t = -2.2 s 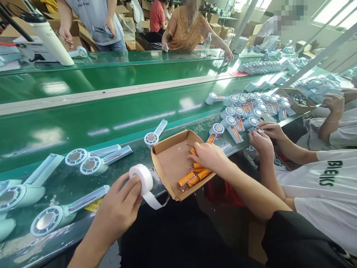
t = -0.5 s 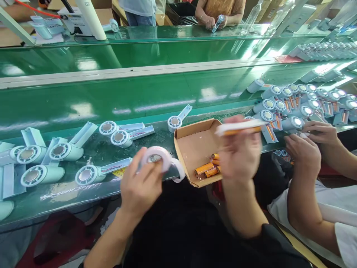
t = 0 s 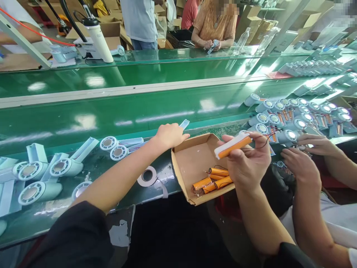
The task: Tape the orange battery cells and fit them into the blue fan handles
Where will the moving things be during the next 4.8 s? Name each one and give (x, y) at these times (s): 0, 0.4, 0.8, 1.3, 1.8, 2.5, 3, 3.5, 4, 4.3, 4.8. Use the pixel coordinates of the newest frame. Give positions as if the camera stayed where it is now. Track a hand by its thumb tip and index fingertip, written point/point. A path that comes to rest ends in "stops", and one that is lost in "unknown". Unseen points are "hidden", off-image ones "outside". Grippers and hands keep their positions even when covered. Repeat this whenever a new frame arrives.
white tape roll: (147, 176) (147, 176) (147, 176) (147, 176) (147, 176) (149, 177) (160, 177) (175, 180) (175, 179) (152, 176) (152, 176)
orange battery cell: (234, 146) (217, 117) (184, 116) (184, 119) (179, 108) hidden hidden hidden hidden hidden hidden
orange battery cell: (218, 172) (218, 172) (218, 172) (218, 172) (218, 172) (218, 172) (215, 168) (197, 171) (198, 164) (219, 145) (245, 163)
light blue fan housing: (181, 127) (177, 121) (178, 122) (178, 120) (173, 110) (179, 103) stops
light blue fan housing: (124, 151) (124, 151) (124, 151) (124, 151) (124, 151) (124, 151) (124, 151) (124, 151) (124, 151) (124, 151) (132, 151)
left hand: (186, 137)/(178, 135) (171, 126)/(172, 126) (175, 119)/(175, 122) (179, 115)/(179, 117) (170, 115)/(171, 113) (151, 185)/(155, 182) (158, 187)/(163, 185) (167, 184)/(172, 185) (180, 187)/(175, 182) (140, 162)/(137, 159) (121, 164)/(134, 161)
right hand: (231, 150)/(244, 138) (213, 120)/(222, 109) (180, 117)/(182, 113) (183, 124)/(182, 119) (185, 122)/(185, 127) outside/(198, 267) (212, 169)/(208, 166) (195, 182)/(189, 172) (198, 160)/(199, 152) (221, 143)/(232, 128) (240, 165)/(253, 155)

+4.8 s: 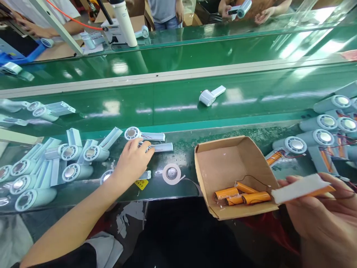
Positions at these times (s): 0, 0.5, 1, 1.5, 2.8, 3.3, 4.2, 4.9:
white tape roll: (172, 173) (172, 173) (172, 173) (172, 173) (181, 184) (189, 189) (196, 194) (160, 174)
orange battery cell: (304, 191) (209, 105) (183, 111) (196, 120) (231, 119) stops
orange battery cell: (226, 194) (226, 194) (226, 194) (226, 194) (225, 179) (228, 196) (228, 177) (269, 151)
light blue fan housing: (153, 147) (179, 113) (180, 112) (190, 115) (224, 112) stops
light blue fan housing: (141, 135) (141, 135) (141, 135) (141, 135) (141, 135) (141, 135) (141, 135) (151, 128)
left hand: (141, 158)/(153, 156) (172, 114)/(176, 116) (180, 107)/(181, 107) (189, 115)/(182, 119) (174, 191)/(182, 190) (181, 195)/(188, 194) (191, 205)/(200, 204) (146, 132)/(152, 131)
right hand: (290, 187)/(314, 178) (206, 106)/(209, 93) (185, 114)/(183, 108) (189, 118)/(193, 117) (221, 178)/(210, 157) (217, 197)/(205, 167) (240, 168)/(233, 149) (257, 150)/(276, 135)

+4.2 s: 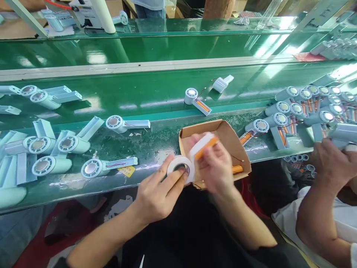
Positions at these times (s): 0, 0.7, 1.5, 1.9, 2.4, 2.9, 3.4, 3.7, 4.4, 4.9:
white tape roll: (181, 170) (147, 160) (147, 160) (147, 160) (147, 160) (147, 160) (158, 164) (161, 169) (178, 175) (178, 174)
orange battery cell: (205, 147) (237, 122) (161, 100) (159, 103) (166, 100) (164, 88) (184, 84) stops
orange battery cell: (224, 165) (224, 165) (224, 165) (224, 165) (224, 165) (224, 165) (224, 165) (224, 165) (220, 163) (198, 137)
light blue fan housing: (124, 124) (135, 114) (159, 104) (155, 103) (163, 103) (156, 90) (178, 89) stops
left hand: (177, 180)/(185, 178) (130, 122)/(137, 120) (153, 110)/(155, 110) (159, 98)/(160, 98) (163, 96)/(164, 96) (154, 92)/(156, 86) (149, 168)/(156, 169) (153, 183)/(157, 184) (171, 186)/(178, 180) (175, 182)/(183, 180)
right hand: (216, 140)/(211, 127) (229, 124)/(243, 111) (162, 105)/(162, 101) (160, 110)/(163, 106) (165, 108)/(166, 107) (185, 103)/(180, 99) (218, 178)/(211, 164) (179, 226)/(183, 232) (206, 155)/(210, 158) (204, 143)/(216, 137)

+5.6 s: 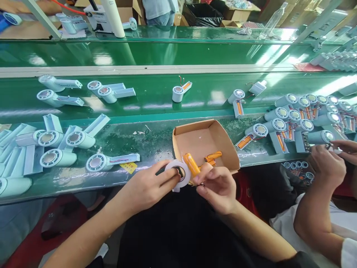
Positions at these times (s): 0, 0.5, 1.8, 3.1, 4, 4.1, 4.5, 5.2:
white tape roll: (178, 173) (177, 168) (161, 143) stops
orange battery cell: (192, 166) (195, 164) (194, 86) (168, 101) (183, 99) (181, 104) (183, 103) (185, 103)
light blue fan housing: (114, 93) (114, 93) (157, 106) (166, 105) (173, 102) (174, 105) (173, 103) (182, 102)
left hand: (171, 181)/(179, 178) (162, 172)/(172, 172) (148, 106)/(152, 109) (166, 97)/(167, 97) (172, 98)/(174, 97) (172, 98)/(175, 98) (175, 97)/(177, 97) (181, 98)/(181, 97)
right hand: (202, 187)/(209, 177) (192, 175)/(182, 153) (196, 94)/(197, 81) (173, 108)/(168, 103) (180, 99)/(181, 102) (180, 101)/(180, 103) (176, 107)/(179, 109) (191, 111)/(190, 109)

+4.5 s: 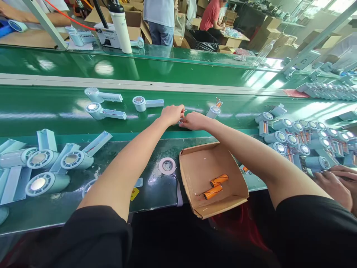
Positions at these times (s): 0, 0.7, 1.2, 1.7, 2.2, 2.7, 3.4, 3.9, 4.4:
white tape roll: (167, 165) (167, 165) (167, 165) (161, 163) (158, 185) (182, 190) (210, 209) (195, 216) (212, 197)
orange battery cell: (191, 124) (193, 123) (211, 112) (218, 116) stops
orange battery cell: (219, 180) (219, 180) (219, 180) (219, 180) (217, 181) (214, 168) (202, 227) (220, 207) (232, 179)
light blue fan housing: (181, 123) (189, 123) (198, 113) (238, 114) stops
left hand: (181, 115)/(183, 114) (187, 116)/(186, 115) (189, 123)/(189, 117) (155, 174)/(165, 173) (145, 194)/(166, 187) (169, 196)/(183, 193) (203, 216)/(203, 220) (183, 212)/(186, 214) (197, 198)/(206, 190)
right hand: (182, 125)/(184, 126) (195, 129)/(195, 127) (226, 124)/(220, 123) (232, 202)/(218, 181) (216, 193)/(207, 189) (217, 173)/(207, 166) (204, 239)/(185, 221) (215, 214)/(200, 191) (228, 183)/(223, 158)

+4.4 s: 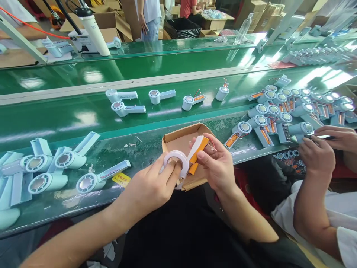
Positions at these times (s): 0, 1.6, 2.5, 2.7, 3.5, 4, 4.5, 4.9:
white tape roll: (176, 165) (137, 147) (137, 147) (139, 148) (148, 151) (154, 172) (170, 176) (172, 170)
orange battery cell: (198, 150) (180, 98) (180, 104) (182, 103) (193, 97) stops
orange battery cell: (194, 168) (194, 168) (194, 168) (194, 168) (194, 168) (193, 169) (187, 158) (185, 159)
light blue fan housing: (160, 96) (173, 110) (179, 109) (178, 109) (186, 99) stops
left hand: (171, 171)/(180, 164) (168, 114)/(170, 114) (177, 102)/(178, 103) (178, 101)/(179, 102) (141, 159)/(144, 159) (143, 180)/(157, 179) (160, 181)/(168, 182) (163, 176)/(173, 176)
right hand: (195, 153)/(196, 135) (177, 105)/(176, 95) (183, 111)/(180, 109) (179, 114)/(180, 112) (205, 158)/(199, 146) (192, 180)/(185, 178) (181, 174)/(190, 165) (180, 168)/(183, 165)

